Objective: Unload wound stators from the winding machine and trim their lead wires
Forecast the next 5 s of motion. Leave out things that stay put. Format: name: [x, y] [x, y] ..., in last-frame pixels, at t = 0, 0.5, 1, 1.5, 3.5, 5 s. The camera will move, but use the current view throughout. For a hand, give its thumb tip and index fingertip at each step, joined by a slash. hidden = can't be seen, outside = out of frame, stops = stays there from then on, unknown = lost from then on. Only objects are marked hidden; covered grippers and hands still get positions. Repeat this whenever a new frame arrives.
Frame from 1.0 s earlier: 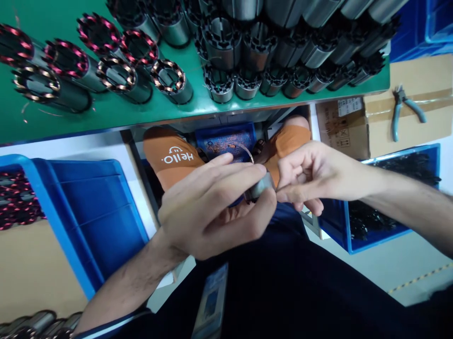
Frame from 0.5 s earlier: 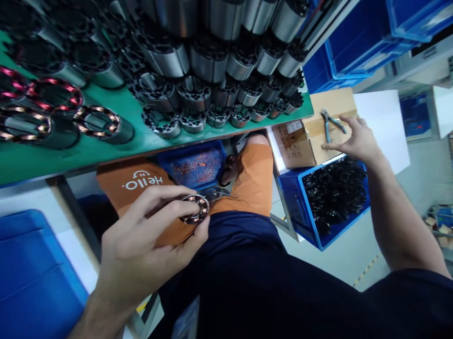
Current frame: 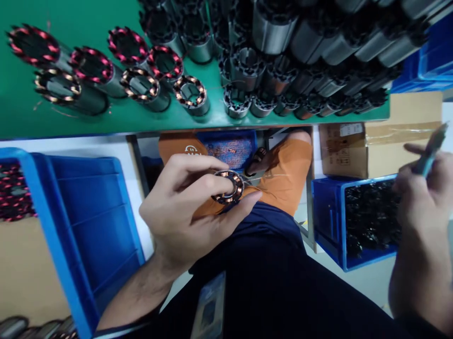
blue-handled wire cutters: [432, 151] [251, 201] [241, 205] [251, 175] hidden [240, 202]
copper-wound stator: [229, 187] [206, 200] [192, 208] [191, 186] outside hidden
copper-wound stator: [69, 91] [69, 91] [69, 91] [69, 91] [69, 91] [51, 97]
left hand: [259, 191]/[238, 191] [231, 196]/[212, 201] [219, 204]/[195, 209] [207, 189]/[195, 190] outside [94, 107]/[77, 112]
right hand: [384, 167]/[391, 152] [256, 216]/[228, 186] [249, 217]/[212, 191] [251, 193]/[232, 167] unknown

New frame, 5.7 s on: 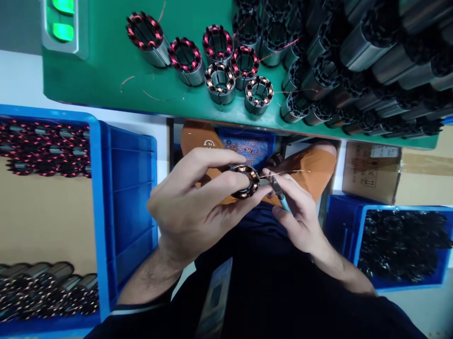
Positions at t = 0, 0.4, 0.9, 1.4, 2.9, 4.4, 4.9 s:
blue-handled wire cutters: [279, 192] [282, 196] [274, 193] [279, 191] [251, 195] [289, 197] [294, 186]
copper-wound stator: [245, 181] [248, 184] [257, 168] [261, 171] hidden hidden hidden
red-wound stator: [149, 39] [149, 39] [149, 39] [149, 39] [149, 39] [254, 188] [253, 176]
left hand: [266, 189]/[256, 187] [269, 190]/[253, 187] [272, 174]/[254, 178] [278, 174]/[262, 180] [85, 102]/[59, 67] [274, 190]/[260, 196] [278, 197]/[260, 186]
right hand: [275, 206]/[262, 171] [277, 204]/[259, 180] [272, 195]/[266, 168] [269, 194]/[271, 166] [250, 204]/[241, 184] [283, 211]/[267, 177] [284, 195]/[272, 171]

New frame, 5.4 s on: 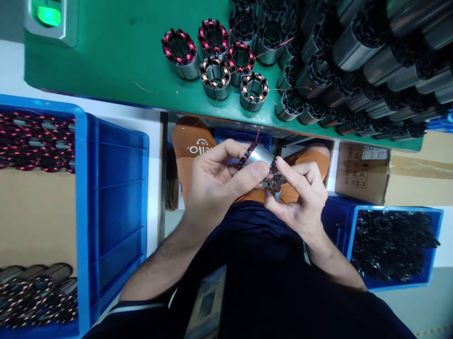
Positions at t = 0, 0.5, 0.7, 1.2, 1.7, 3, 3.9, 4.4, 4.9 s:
blue-handled wire cutters: [276, 186] [279, 184] [276, 180] [266, 175] [258, 180] [279, 193] [280, 180] [277, 185] [266, 182]
red-wound stator: [258, 160] [261, 159] [253, 156] outside outside hidden hidden hidden hidden
red-wound stator: [181, 54] [181, 54] [181, 54] [181, 54] [181, 54] [245, 180] [248, 162] [260, 162] [224, 151]
left hand: [280, 164]/[259, 169] [284, 168]/[262, 171] [273, 158]/[256, 163] outside outside [267, 189]/[262, 188] [261, 173]/[248, 171] [287, 169]/[266, 172] [235, 153]/[228, 162]
right hand: [271, 184]/[269, 159] [270, 184]/[272, 157] [268, 184]/[266, 157] [262, 188]/[259, 168] [254, 189]/[250, 169] [271, 202]/[262, 169] [272, 190]/[267, 157] [268, 186]/[276, 154] [261, 191]/[254, 164]

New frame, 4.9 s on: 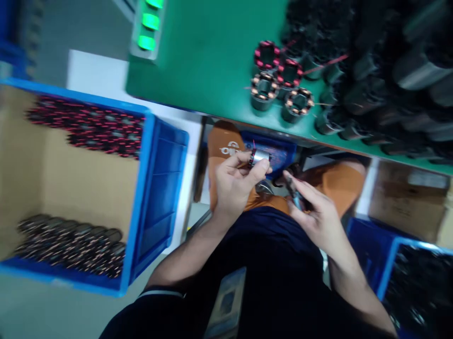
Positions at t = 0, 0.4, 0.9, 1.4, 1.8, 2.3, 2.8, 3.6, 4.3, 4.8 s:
blue-handled wire cutters: [294, 192] [291, 185] [284, 189] [286, 190] [301, 194] [302, 198] [305, 203] [303, 195] [293, 188] [288, 185]
red-wound stator: [260, 158] [41, 149] [43, 137] hidden hidden hidden hidden hidden hidden hidden
copper-wound stator: [263, 90] [263, 90] [263, 90] [263, 90] [267, 123] [274, 182] [278, 188] [298, 173] [224, 162] [87, 242]
left hand: [273, 162]/[261, 168] [60, 155]/[47, 156] [60, 145]/[49, 134] [259, 96]/[252, 71] [285, 136]/[276, 137] [297, 195]/[285, 192] [299, 200]/[287, 199] [311, 176]/[298, 177] [232, 172]/[228, 169] [99, 234]/[96, 237]
right hand: [287, 200]/[284, 173] [284, 199]/[282, 176] [278, 202]/[277, 182] [278, 197]/[274, 175] [292, 201]/[289, 176] [291, 210]/[291, 172] [298, 209]/[287, 180] [296, 194]/[301, 170] [286, 198]/[283, 174] unknown

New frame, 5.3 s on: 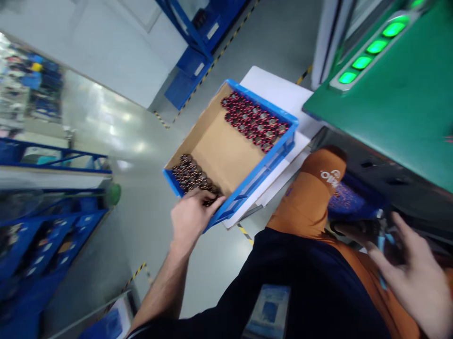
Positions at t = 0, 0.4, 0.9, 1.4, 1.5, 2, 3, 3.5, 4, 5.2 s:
blue-handled wire cutters: [384, 243] [404, 252] [435, 280] [451, 287] [450, 288] outside [434, 270] hidden hidden outside
copper-wound stator: outside outside outside [430, 253] [430, 256] [440, 254] [432, 217] [221, 181] [216, 196] hidden
left hand: [220, 195]/[212, 200] outside outside [447, 279]/[447, 269] [450, 279]/[444, 273] outside/[448, 269] outside/[414, 222] [228, 190]/[231, 179] [218, 203]/[231, 192] outside
right hand: [365, 239]/[385, 214] [389, 252]/[387, 236] [414, 284]/[417, 254] [423, 291]/[448, 247] [420, 293]/[443, 248] [422, 283]/[429, 248] [415, 271]/[434, 242] unknown

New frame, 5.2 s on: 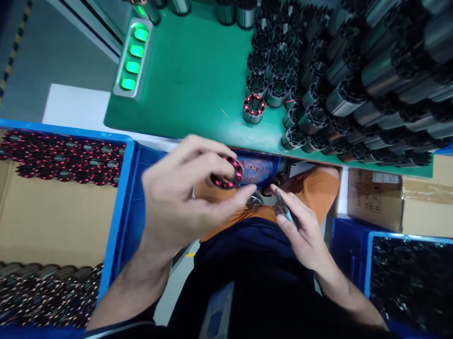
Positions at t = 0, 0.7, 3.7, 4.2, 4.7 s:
blue-handled wire cutters: [283, 207] [279, 217] [273, 181] [255, 178] [251, 189]
red-wound stator: [226, 172] [248, 209] hidden hidden hidden
red-wound stator: [254, 108] [254, 108] [254, 108] [254, 106] [203, 141]
left hand: [248, 179]/[233, 178] [269, 215]/[255, 215] unknown
right hand: [274, 215]/[268, 184] [272, 224]/[262, 194] [275, 191]/[279, 153] [260, 190]/[276, 136] [260, 202]/[266, 150]

